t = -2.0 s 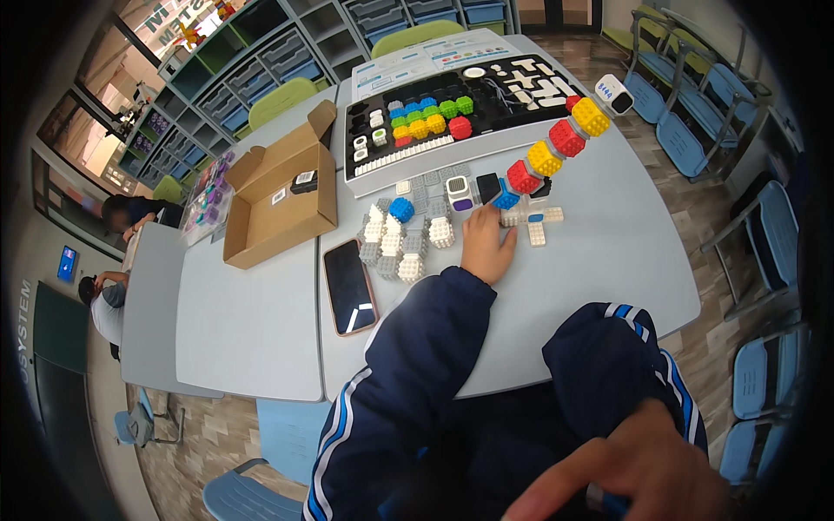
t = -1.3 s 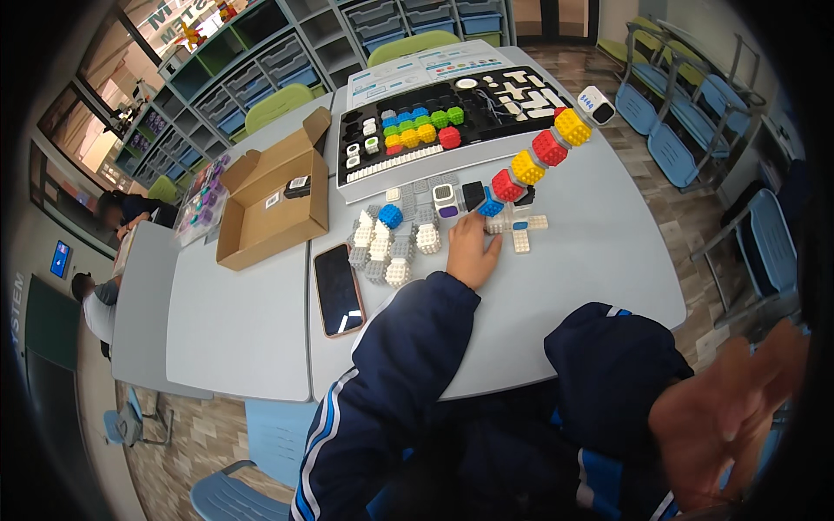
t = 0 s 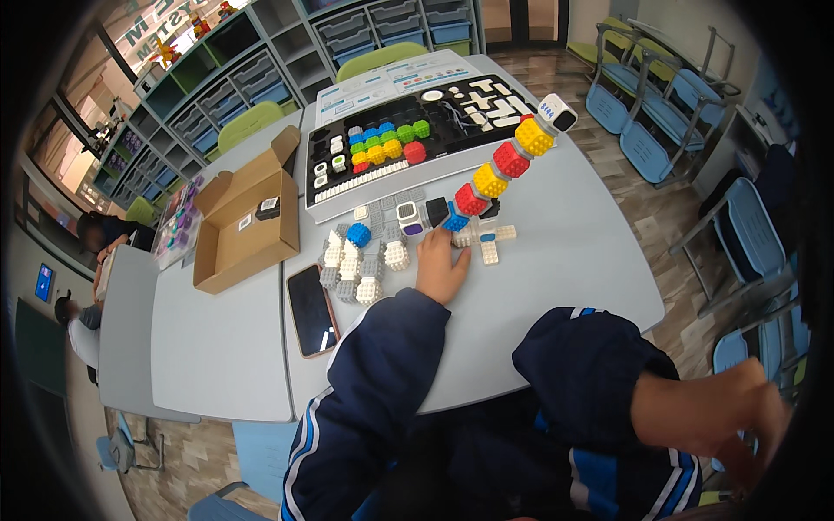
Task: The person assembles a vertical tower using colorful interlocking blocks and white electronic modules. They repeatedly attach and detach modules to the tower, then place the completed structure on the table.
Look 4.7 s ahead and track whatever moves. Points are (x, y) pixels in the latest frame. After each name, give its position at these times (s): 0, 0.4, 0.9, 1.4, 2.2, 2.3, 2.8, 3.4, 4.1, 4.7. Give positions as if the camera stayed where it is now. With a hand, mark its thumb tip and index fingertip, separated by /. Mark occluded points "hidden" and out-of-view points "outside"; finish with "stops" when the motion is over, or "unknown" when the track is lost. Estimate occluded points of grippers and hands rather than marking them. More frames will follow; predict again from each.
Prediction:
left hand: (467, 252)/(455, 234) (467, 251)/(456, 233) (462, 255)/(450, 239) (464, 254)/(452, 239) (410, 253)/(420, 238) (409, 254)/(420, 240) (422, 249)/(425, 237) (435, 248)/(408, 222) (439, 249)/(407, 222) (433, 245)/(412, 225)

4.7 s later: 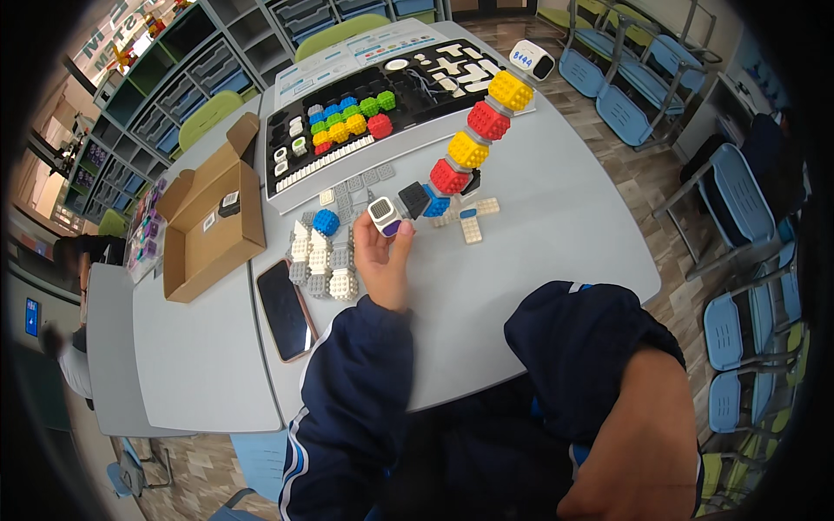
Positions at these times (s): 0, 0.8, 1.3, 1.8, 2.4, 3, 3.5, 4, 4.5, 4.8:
white electronic module with purple face: (384, 215) (389, 224) (408, 233) (412, 240) (405, 238) (396, 243) (391, 239) (386, 237) (371, 249) (400, 288)
black studded wedge block: (414, 199) (416, 206) (432, 213) (439, 217) (435, 215) (427, 221) (425, 219) (422, 219) (391, 225) (426, 271)
red, yellow and blue block tower: (468, 150) (465, 152) (474, 153) stops
left hand: (408, 227)/(384, 207) (411, 230)/(389, 220) (426, 243)/(406, 234) (429, 254)/(412, 244) (426, 251)/(408, 235) (440, 234)/(424, 228) (436, 230)/(418, 226) (425, 223)/(417, 226) (360, 209)/(395, 222) (392, 247)/(412, 275)
right hand: outside/(637, 499) (519, 355)/(537, 314) (454, 226)/(434, 165) (461, 227)/(449, 190) (456, 226)/(448, 188) (453, 232)/(443, 194) (452, 233)/(442, 195) (452, 233)/(442, 196) (470, 202)/(479, 141) (490, 275)/(501, 245)

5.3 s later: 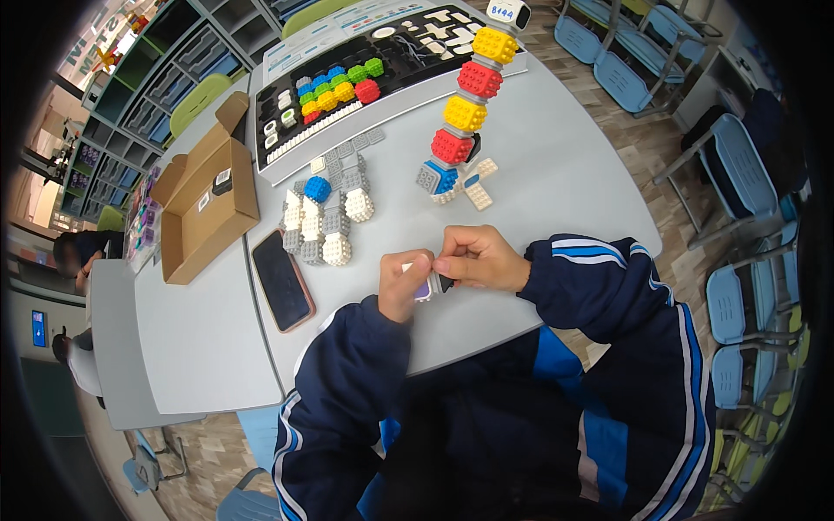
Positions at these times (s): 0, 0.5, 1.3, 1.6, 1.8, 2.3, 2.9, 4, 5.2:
white electronic module with purple face: (420, 285) (423, 291) (428, 298) (434, 293) (431, 286) (429, 290) (426, 258) (435, 266) (422, 252)
black studded wedge block: (444, 280) (449, 283) (456, 272) (460, 265) (458, 268) (464, 260) (472, 242) (465, 251) (451, 242)
left hand: (425, 256)/(436, 279) (430, 260)/(446, 282) (427, 256)/(446, 287) (428, 250)/(444, 283) (425, 246)/(445, 273) (417, 244)/(434, 285) (395, 238)/(427, 247) (408, 247)/(433, 260) (399, 242)/(422, 252)
right hand: (439, 267)/(450, 269) (442, 268)/(450, 271) (441, 291)/(448, 285) (440, 285)/(448, 279) (436, 288)/(440, 275) (440, 278)/(449, 272) (446, 268)/(446, 244) (450, 287)/(429, 242) (444, 265)/(447, 248)

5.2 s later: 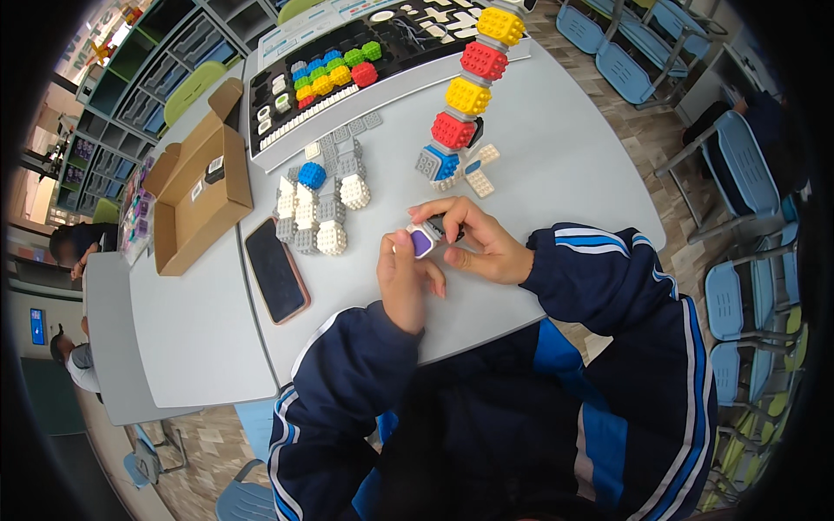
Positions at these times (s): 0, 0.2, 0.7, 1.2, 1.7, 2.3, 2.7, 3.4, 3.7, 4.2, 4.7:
white electronic module with purple face: (421, 241) (423, 243) (426, 244) (434, 255) (432, 263) (431, 277) (425, 273) (371, 178) (398, 161) (409, 159) (381, 185)
black studded wedge block: (451, 231) (452, 228) (454, 228) (466, 238) (463, 245) (465, 266) (459, 265) (409, 175) (430, 176) (441, 173) (415, 169)
left hand: (396, 230)/(421, 240) (399, 234)/(422, 243) (416, 240)/(425, 241) (451, 256)/(429, 244) (447, 262)/(429, 248) (450, 285)/(428, 267) (444, 278)/(422, 259) (398, 186)/(374, 163) (424, 179)/(407, 164) (436, 176)/(413, 157) (412, 181)/(381, 163)
right hand: (444, 255)/(446, 237) (447, 256)/(437, 242) (466, 243)/(423, 210) (457, 298)/(419, 222) (470, 325)/(421, 221) (473, 344)/(428, 243) (465, 340)/(430, 228) (465, 213)/(484, 160) (445, 211)/(473, 124) (449, 190)/(461, 129) (445, 194)/(457, 132)

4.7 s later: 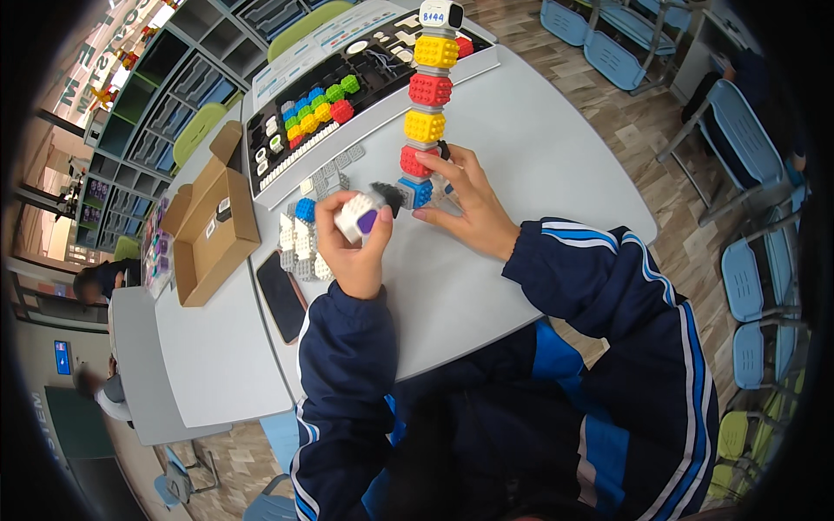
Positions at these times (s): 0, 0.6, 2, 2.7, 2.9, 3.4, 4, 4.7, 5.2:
white electronic module with purple face: (358, 218) (369, 237) (359, 217) (338, 216) (342, 202) (343, 213) (337, 202) (343, 185) (351, 185)
black studded wedge block: (387, 199) (386, 206) (377, 195) (373, 209) (377, 195) (373, 194) (373, 207) (376, 202) (383, 204)
left hand: (386, 210)/(356, 197) (394, 225)/(366, 210) (384, 219)/(355, 184) (347, 198)/(337, 195) (348, 186)/(341, 190) (358, 202)/(335, 209) (364, 192)/(349, 192) (371, 173)/(356, 181) (381, 177)/(360, 183)

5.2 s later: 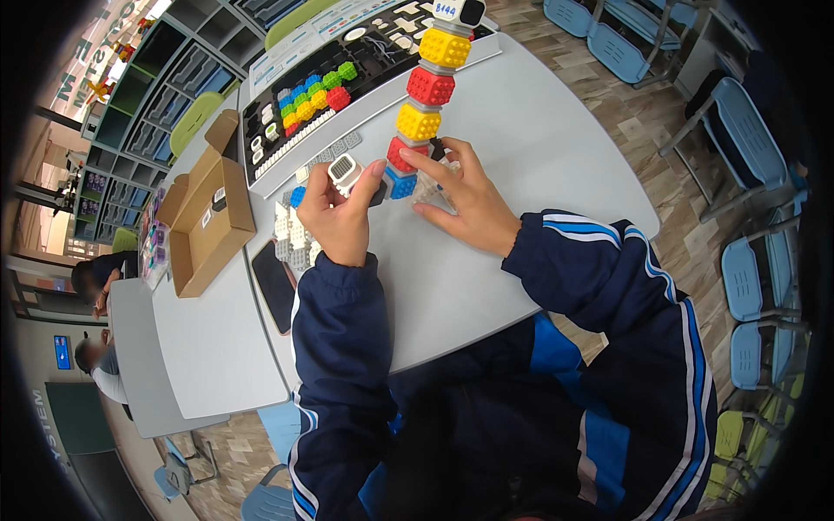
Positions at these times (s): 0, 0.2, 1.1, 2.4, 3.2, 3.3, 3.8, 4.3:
white electronic module with purple face: (345, 173) (344, 172) (345, 178) (344, 221) (407, 247) (407, 245) (408, 251) (382, 235)
black studded wedge block: (378, 193) (378, 192) (381, 194) (371, 201) (445, 242) (446, 240) (447, 244) (422, 226)
left hand: (377, 165)/(355, 171) (375, 162)/(355, 171) (368, 166)/(357, 167) (334, 220)/(346, 209) (430, 239)/(419, 237) (436, 240)/(425, 239) (427, 237)/(429, 245) (387, 214)/(402, 226)
right hand: (424, 209)/(407, 157) (423, 209)/(407, 159) (426, 208)/(408, 158) (426, 208)/(407, 158) (429, 281)/(442, 245) (431, 279)/(444, 246) (436, 261)/(446, 257) (434, 240)/(404, 210)

